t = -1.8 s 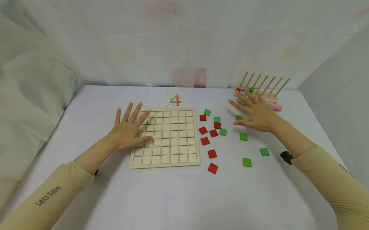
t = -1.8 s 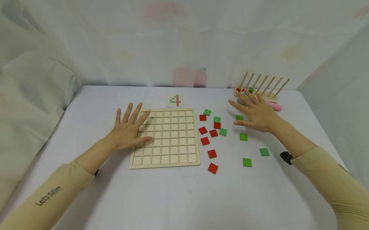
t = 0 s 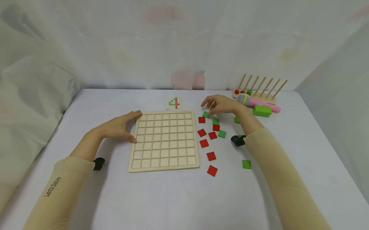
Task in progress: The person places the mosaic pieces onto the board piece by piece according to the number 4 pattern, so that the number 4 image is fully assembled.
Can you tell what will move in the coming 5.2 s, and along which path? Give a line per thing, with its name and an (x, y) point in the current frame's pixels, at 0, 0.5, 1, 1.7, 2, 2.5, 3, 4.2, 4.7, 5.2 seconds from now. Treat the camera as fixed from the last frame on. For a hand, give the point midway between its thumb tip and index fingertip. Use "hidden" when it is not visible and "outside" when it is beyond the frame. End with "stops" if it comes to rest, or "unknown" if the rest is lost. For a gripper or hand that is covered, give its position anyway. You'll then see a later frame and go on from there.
mint green square tile: (206, 115) (206, 115) (206, 115) (205, 115) (205, 114) (199, 108) (185, 107) (173, 116) stops
right hand: (202, 111) (202, 114) (202, 114) (203, 115) (202, 114) (195, 107) (180, 106) (168, 114) (170, 114) (176, 108)

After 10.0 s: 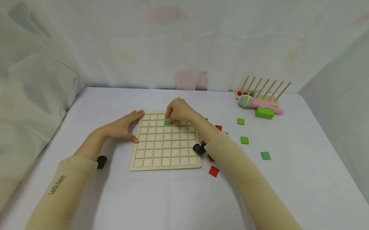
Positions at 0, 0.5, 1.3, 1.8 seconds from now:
right hand: (163, 121) (163, 121) (164, 116) (192, 102)

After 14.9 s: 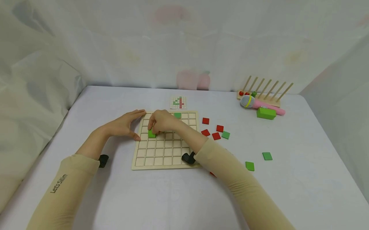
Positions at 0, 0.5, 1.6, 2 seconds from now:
right hand: (147, 132) (147, 134) (152, 126) unknown

